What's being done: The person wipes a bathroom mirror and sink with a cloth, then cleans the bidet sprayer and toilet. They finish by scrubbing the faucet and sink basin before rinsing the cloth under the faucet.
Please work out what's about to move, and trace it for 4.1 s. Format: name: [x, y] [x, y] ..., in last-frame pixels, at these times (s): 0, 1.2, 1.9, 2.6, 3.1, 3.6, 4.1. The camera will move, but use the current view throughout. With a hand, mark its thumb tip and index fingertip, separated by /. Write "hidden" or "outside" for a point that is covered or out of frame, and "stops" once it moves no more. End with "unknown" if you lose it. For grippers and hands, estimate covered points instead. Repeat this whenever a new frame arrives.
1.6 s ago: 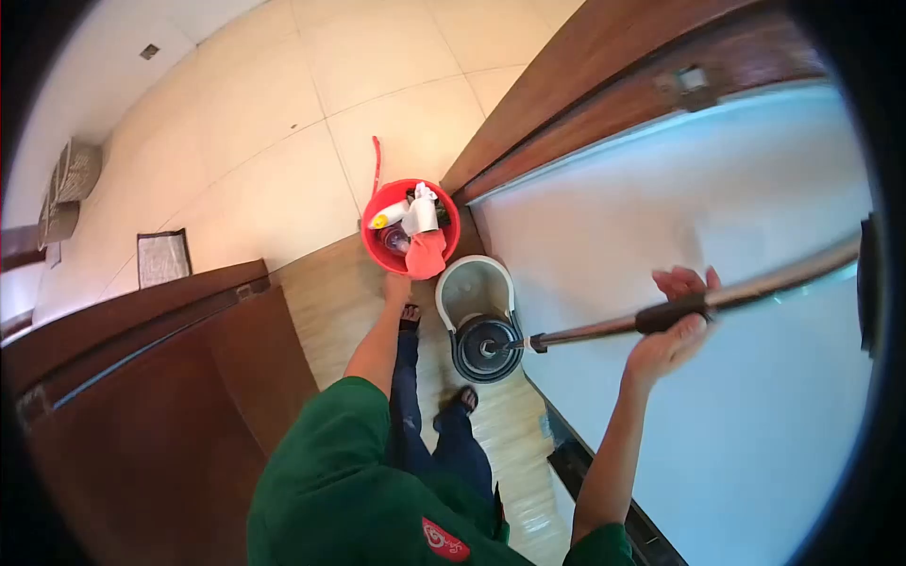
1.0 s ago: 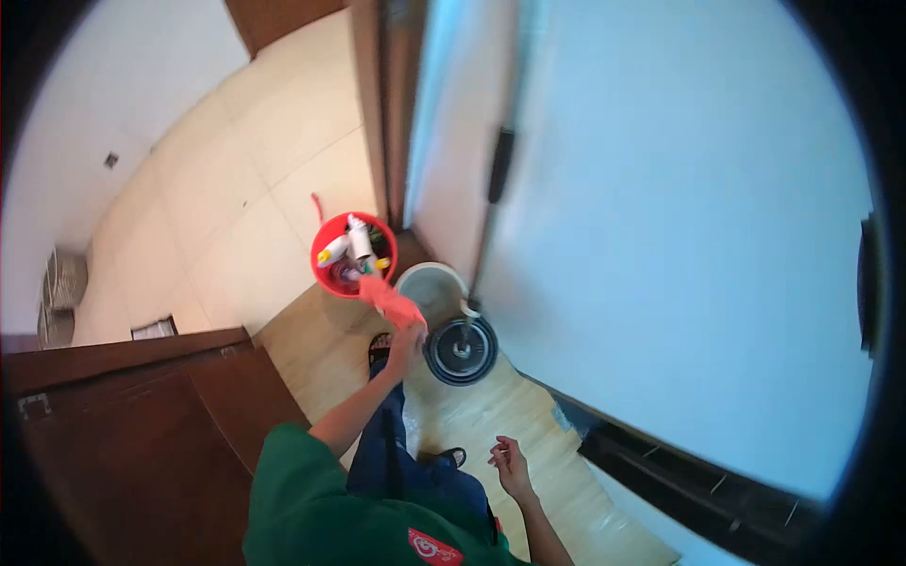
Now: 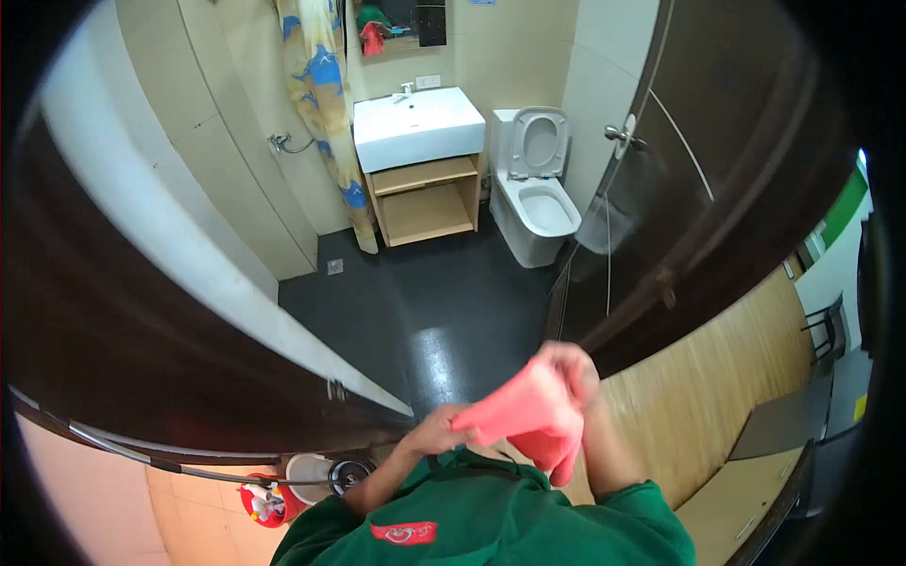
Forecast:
coral pink cloth: [535, 415] [455, 87] outside [425, 12] [404, 39] outside [356, 14]
left hand: [476, 429]/[487, 421] [383, 202]/[390, 206] [373, 163]/[378, 167] [389, 183]/[395, 185] [383, 176]/[388, 178] [375, 212]/[382, 213] [373, 188]/[378, 190]
right hand: [545, 368]/[531, 377] [460, 78]/[454, 81] outside [427, 11]/[425, 11] [403, 38]/[398, 33] outside [360, 10]/[360, 10]

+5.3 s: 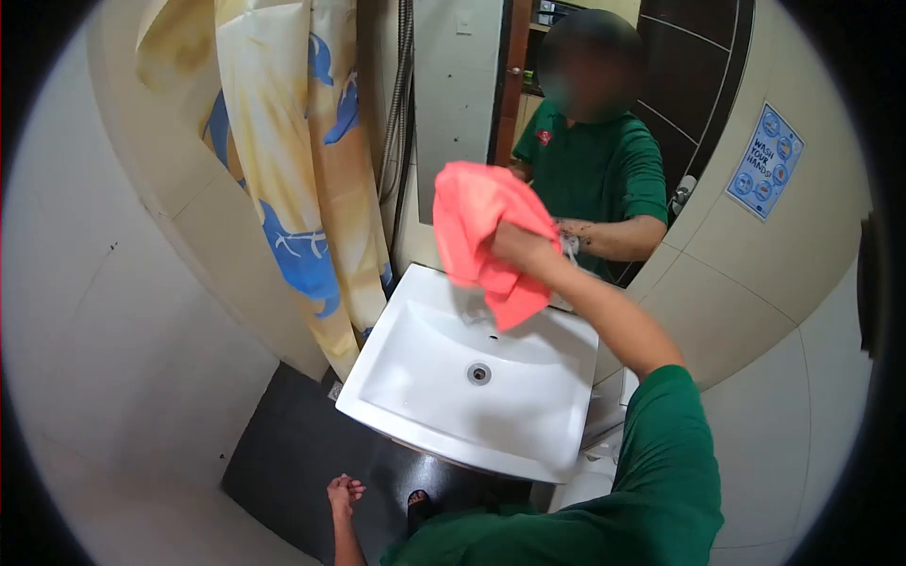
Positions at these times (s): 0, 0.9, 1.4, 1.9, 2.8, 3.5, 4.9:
coral pink cloth: [484, 229] [555, 269] [622, 366] [754, 30] [741, 137] [463, 114] [551, 429]
left hand: [343, 476]/[350, 481] [354, 486]/[360, 491] [362, 507]/[368, 514] [383, 467]/[383, 473] [362, 478]/[366, 489] [341, 490]/[349, 498] [351, 538]/[355, 542]
right hand: [487, 234]/[482, 226] [538, 280]/[533, 280] [669, 307]/[650, 297] unknown

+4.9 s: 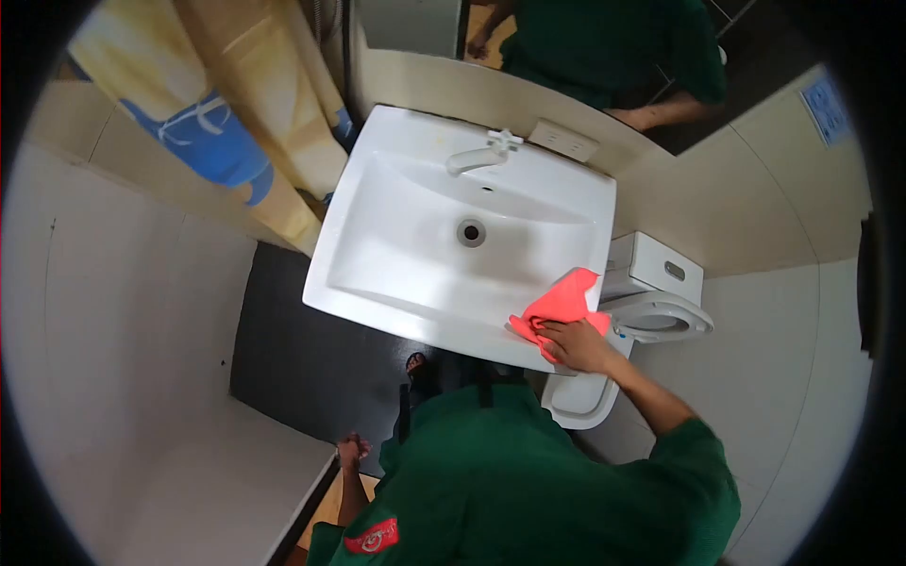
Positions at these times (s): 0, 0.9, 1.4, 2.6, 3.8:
coral pink cloth: [561, 307] [567, 185] stops
left hand: [354, 433]/[359, 437] [317, 252]/[310, 256] [267, 394]/[267, 401] [343, 407]/[343, 416] [598, 404]/[598, 404]
right hand: [547, 347]/[541, 331] [350, 221]/[363, 220] [399, 257]/[407, 258] [423, 298]/[425, 296] [602, 404]/[599, 403]

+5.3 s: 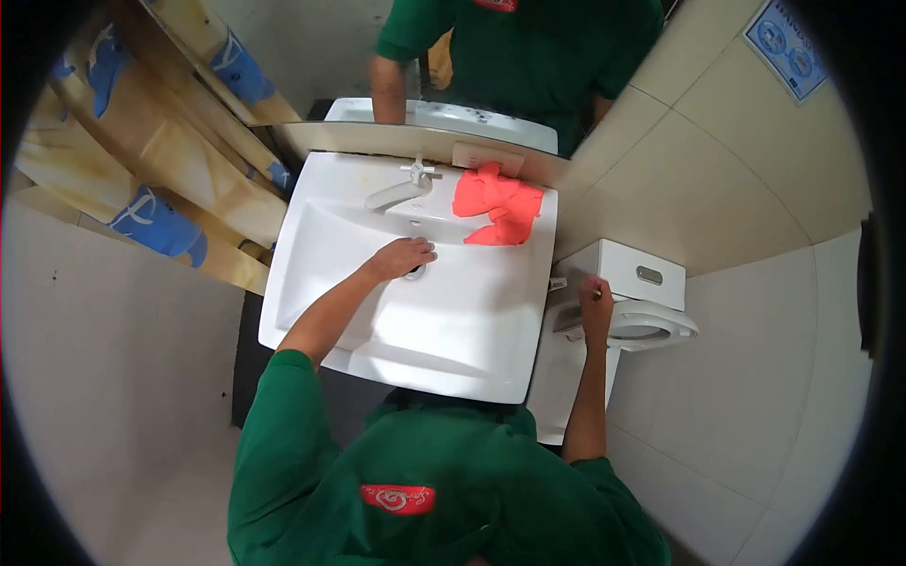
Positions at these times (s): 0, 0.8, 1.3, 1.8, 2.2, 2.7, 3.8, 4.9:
chrome bidet sprayer: [558, 283] [558, 283] [558, 283] [558, 283] [558, 283] [558, 283] [558, 283] [580, 274]
left hand: [419, 262]/[431, 257] [411, 262]/[414, 248] [408, 263]/[409, 250] [414, 273]/[414, 269] [418, 277]/[410, 272] [417, 278]/[409, 270] [414, 278]/[409, 267] [415, 279]/[428, 258]
right hand: [581, 286]/[590, 276] [560, 322]/[566, 313] [555, 316]/[562, 306] [563, 281]/[572, 271] [571, 298]/[580, 288] [580, 303]/[589, 293] [577, 309]/[584, 298] [573, 282]/[579, 268]

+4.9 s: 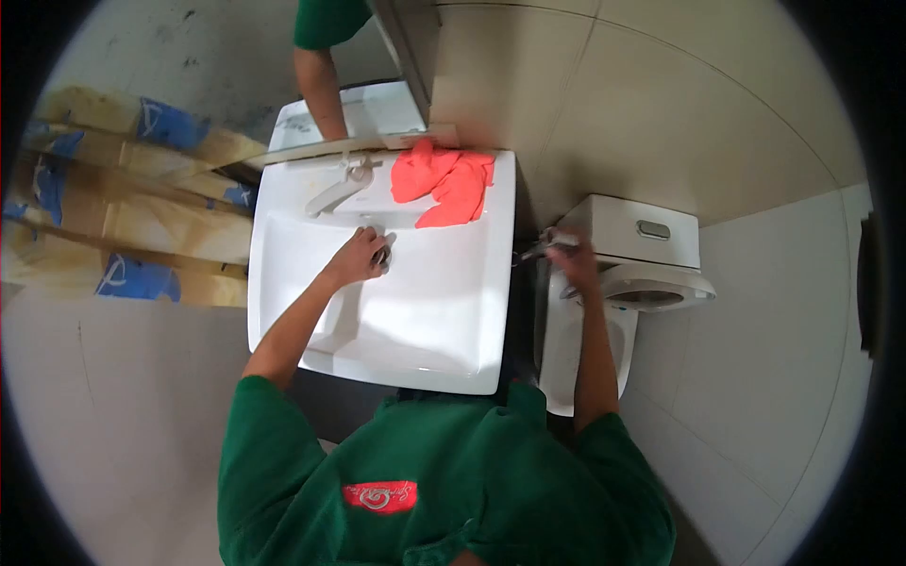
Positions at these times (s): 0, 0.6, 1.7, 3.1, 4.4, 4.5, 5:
metal sink drain strainer: [381, 255] [373, 255] [592, 347] [579, 340] [590, 352] stops
chrome bidet sprayer: [558, 242] [548, 315] [591, 372] [588, 364] [595, 369] [595, 368] [596, 376]
left hand: [377, 272]/[387, 248] [356, 252]/[362, 250] [594, 356]/[595, 346] [576, 350]/[585, 341] [591, 358]/[597, 357] [595, 358]/[601, 358] [595, 359]/[605, 357]
right hand: [551, 252]/[558, 234] [532, 325]/[541, 312] [584, 370]/[583, 368] [592, 361]/[588, 357] [591, 368]/[587, 364] [592, 367]/[587, 364] [590, 377]/[588, 372]

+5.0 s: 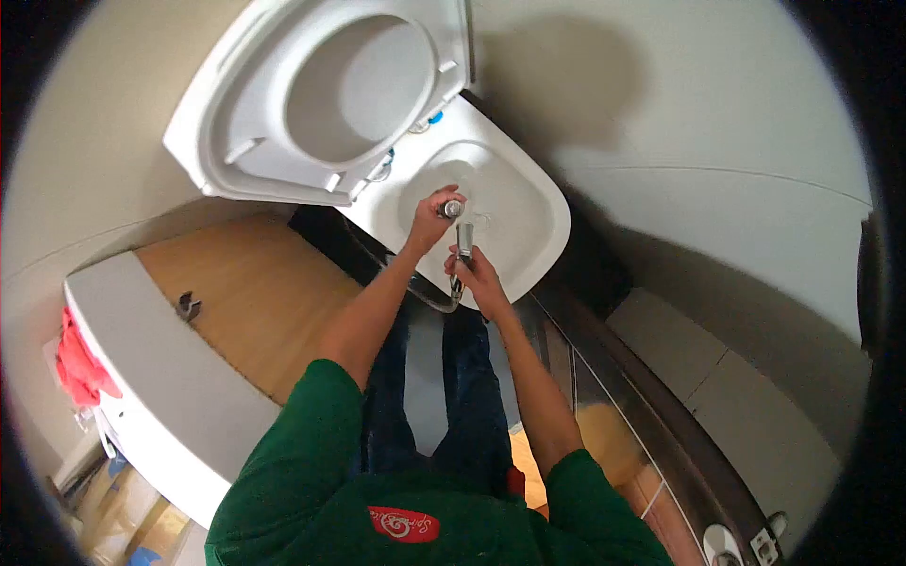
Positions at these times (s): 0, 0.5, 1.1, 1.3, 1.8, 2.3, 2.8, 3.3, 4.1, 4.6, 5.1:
metal sink drain strainer: [450, 208] [250, 310] [136, 433] [143, 422] [146, 420] [153, 418] [153, 421] [154, 421] [155, 425] [152, 421] [161, 425]
chrome bidet sprayer: [463, 250] [249, 389] [114, 470] [119, 449] [118, 439] [120, 439] [123, 436] stops
left hand: [457, 219]/[465, 202] [285, 322]/[244, 289] [142, 432]/[129, 426] [146, 420]/[135, 414] [152, 421]/[141, 412] [159, 418]/[149, 411] [160, 420]/[148, 414] [158, 418]/[147, 413] [155, 420]/[154, 424] [154, 421]/[158, 418] [151, 426]/[150, 415]
right hand: [455, 263]/[452, 254] [283, 451]/[260, 386] [112, 482]/[121, 471] [117, 459]/[125, 452] [118, 449]/[126, 444] [122, 450]/[131, 444] [124, 448]/[132, 440] stops

